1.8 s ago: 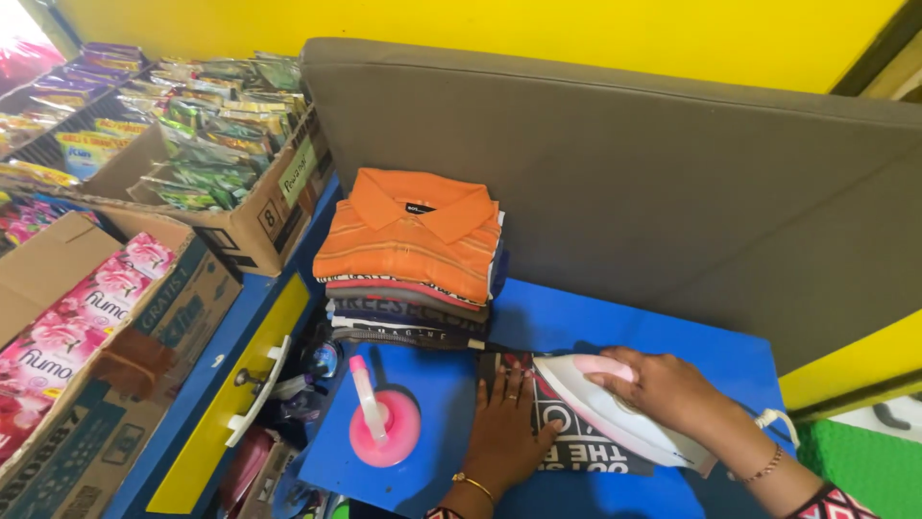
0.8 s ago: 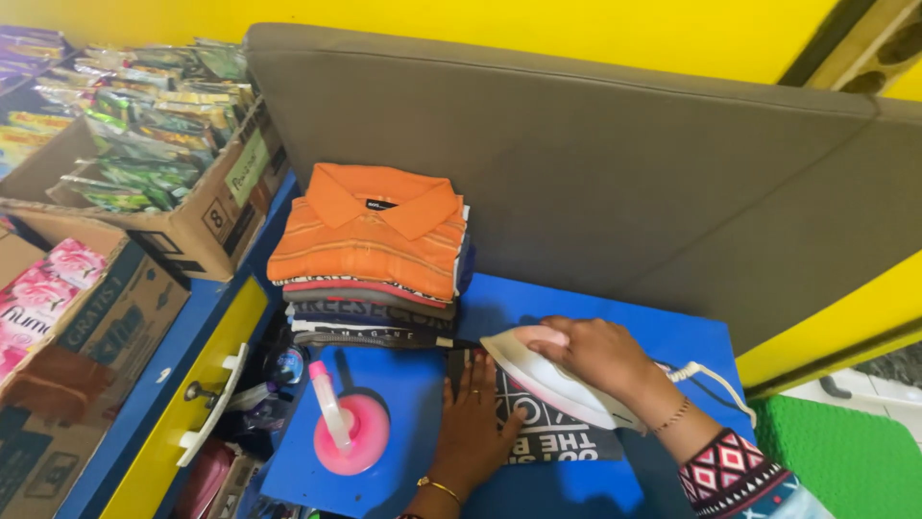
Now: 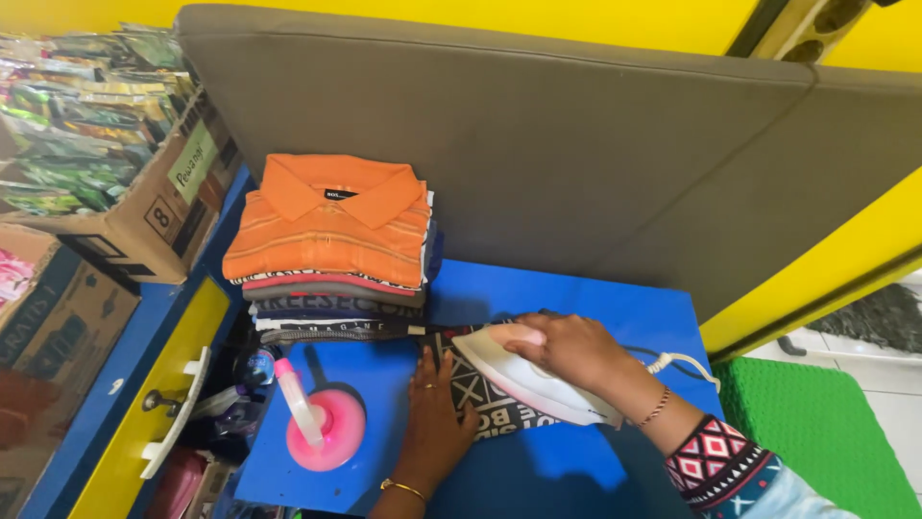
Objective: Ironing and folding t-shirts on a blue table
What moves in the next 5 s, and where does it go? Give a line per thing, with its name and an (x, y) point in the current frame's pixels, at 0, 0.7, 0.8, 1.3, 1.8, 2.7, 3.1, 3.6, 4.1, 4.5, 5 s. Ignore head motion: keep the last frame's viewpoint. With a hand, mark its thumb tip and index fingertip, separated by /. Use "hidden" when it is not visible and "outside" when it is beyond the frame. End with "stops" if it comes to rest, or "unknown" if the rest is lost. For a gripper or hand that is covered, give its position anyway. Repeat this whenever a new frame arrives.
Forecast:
pink and white iron: (533, 375) (552, 348) (569, 344) (523, 360) (616, 381) (632, 360) (628, 348) (642, 352) stops
dark grey printed t-shirt: (497, 389) (497, 389) (497, 389) (497, 389) (497, 389) (497, 389) (497, 389) (497, 389) (511, 369) (544, 336) (503, 377)
left hand: (468, 408)/(451, 354) (517, 393)/(492, 346) (517, 393)/(492, 347) (522, 398)/(494, 351) (522, 397)/(497, 350) (524, 401)/(500, 352) (522, 396)/(504, 361) (523, 396)/(505, 359) (518, 390)/(504, 352) (458, 354)/(490, 333) (463, 357)/(443, 332)
right hand: (510, 343)/(514, 326) (531, 321)/(538, 305) (549, 313)/(556, 299) (502, 338)/(506, 321) (598, 354)/(604, 333) (610, 314)/(623, 310) (611, 325)/(614, 303) (552, 384)/(578, 353) (554, 367)/(553, 352) (528, 397)/(529, 345) (522, 407)/(530, 371)

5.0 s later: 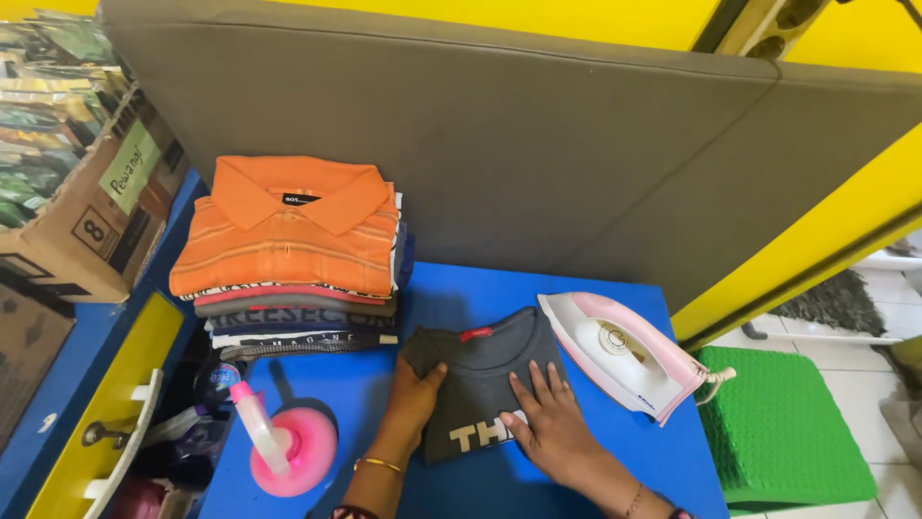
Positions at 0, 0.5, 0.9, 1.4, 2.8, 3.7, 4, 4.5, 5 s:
pink and white iron: (619, 353) (619, 353) (619, 353) (619, 346) (541, 401) (546, 368) (537, 405) (499, 372) (576, 344)
left hand: (442, 365)/(420, 339) (415, 400)/(409, 364) (416, 375)/(423, 341) (422, 416)/(402, 377) (462, 402)/(449, 360) (494, 410)/(463, 366) (472, 407)/(431, 363) (467, 404)/(433, 363) (472, 404)/(457, 371)
right hand: (504, 414)/(511, 376) (491, 432)/(492, 387) (573, 334)/(583, 294) (602, 314)/(607, 300) (530, 385)/(527, 355) (529, 340)/(538, 316) (519, 381)/(515, 352) (476, 349)/(482, 329) (559, 311)/(569, 300)

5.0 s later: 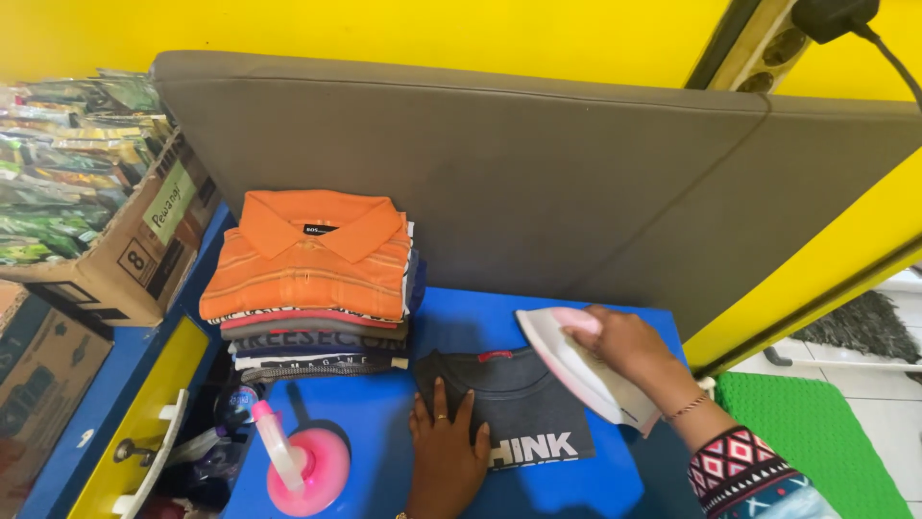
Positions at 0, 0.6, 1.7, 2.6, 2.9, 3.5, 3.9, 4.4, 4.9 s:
pink and white iron: (586, 365) (645, 406) (646, 386) stops
dark grey printed t-shirt: (504, 409) (504, 409) (503, 394) (490, 319) (501, 325) stops
left hand: (485, 425)/(470, 392) (492, 425)/(471, 393) (444, 402)/(456, 365) (495, 357)/(477, 323) (496, 356)/(474, 324) (473, 368)/(435, 321) (445, 361)/(386, 336) (409, 356)/(352, 343) (429, 355)/(372, 341)
right hand: (569, 332)/(579, 321) (624, 358)/(641, 355) (552, 410)/(539, 385) (499, 349)/(501, 323) (498, 348)/(502, 323) (478, 358)/(480, 332) (431, 321)/(436, 273) (343, 327)/(361, 268) (352, 322)/(363, 262)

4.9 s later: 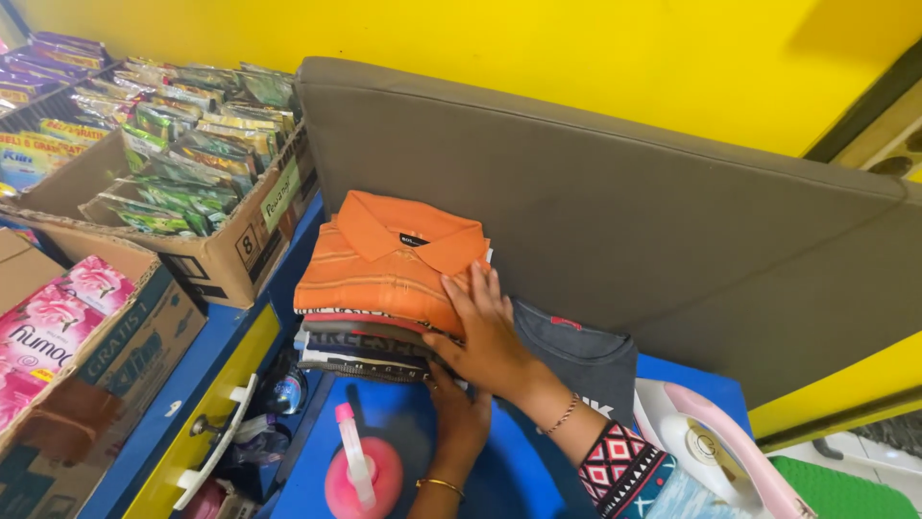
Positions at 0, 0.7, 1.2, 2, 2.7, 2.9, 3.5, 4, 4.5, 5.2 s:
orange striped polo shirt: (395, 265) (426, 287) (548, 429) (549, 472) (556, 476) (575, 497) (557, 501) stops
left hand: (484, 380)/(428, 355) (466, 347)/(410, 322) (524, 436)/(501, 386) (518, 451)/(501, 410) (501, 480)/(480, 397) (468, 476)/(463, 401) (538, 503)/(522, 447) (471, 435)/(488, 392) (455, 454)/(439, 419) (458, 431)/(461, 402)
right hand: (428, 337)/(445, 278) (482, 345)/(476, 298) (612, 382)/(583, 373) (519, 468)/(520, 423) (645, 467)/(620, 419) (689, 500)/(673, 455) (582, 511)/(586, 461) (582, 508)/(588, 460) (472, 414)/(471, 387) (473, 396)/(474, 395)

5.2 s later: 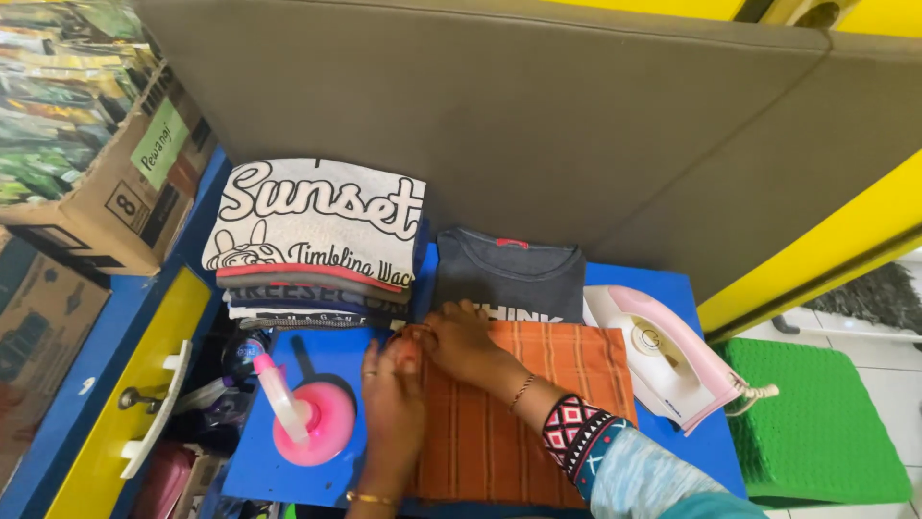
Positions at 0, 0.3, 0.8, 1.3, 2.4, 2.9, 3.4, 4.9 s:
pink and white iron: (657, 352) (657, 352) (657, 352) (649, 354) (604, 379) (510, 360) (602, 393) (623, 440)
left hand: (406, 367)/(407, 339) (483, 390)/(470, 348) (507, 403)/(489, 362) (540, 431)/(534, 385) (474, 368)/(446, 324) (457, 368)/(429, 325) (453, 365)/(438, 320) (507, 411)/(497, 362)
right hand: (421, 332)/(426, 330) (487, 344)/(478, 330) (555, 388)/(549, 361) (642, 320)/(650, 296) (587, 360)/(589, 321) (492, 345)/(489, 317) (583, 371)/(582, 332) (618, 440)/(616, 392)

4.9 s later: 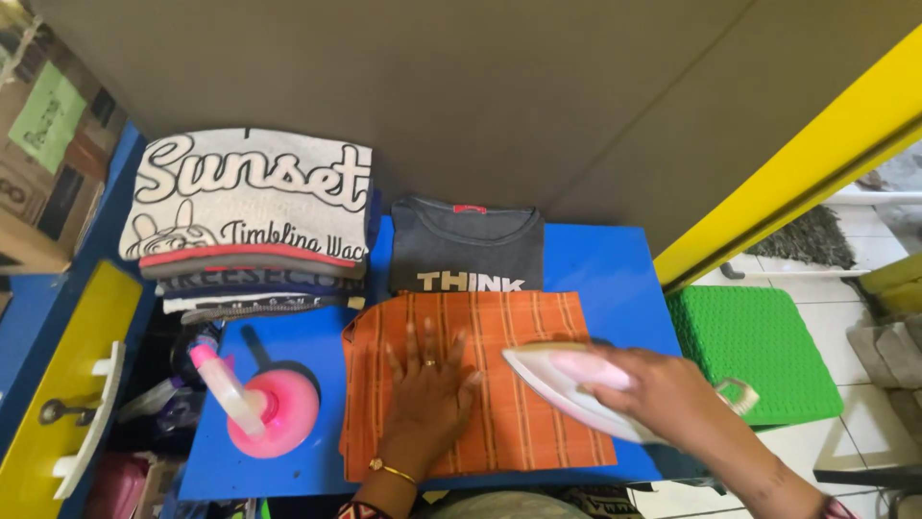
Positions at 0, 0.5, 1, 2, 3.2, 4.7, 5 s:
pink and white iron: (591, 391) (454, 330) (584, 355) (640, 334) (620, 289) stops
orange striped polo shirt: (474, 385) (474, 385) (474, 385) (474, 385) (491, 388) (482, 409) (487, 396)
left hand: (477, 377)/(464, 330) (476, 379)/(457, 331) (481, 375)/(460, 331) (485, 377)/(464, 335) (497, 378)/(477, 337) (407, 392)/(394, 385) (403, 365)/(402, 364)
right hand: (586, 391)/(581, 346) (437, 313)/(436, 283) (565, 335)/(553, 297) (631, 295)/(639, 279) (587, 377)/(591, 336) (528, 322)/(529, 336) (550, 322)/(548, 333)

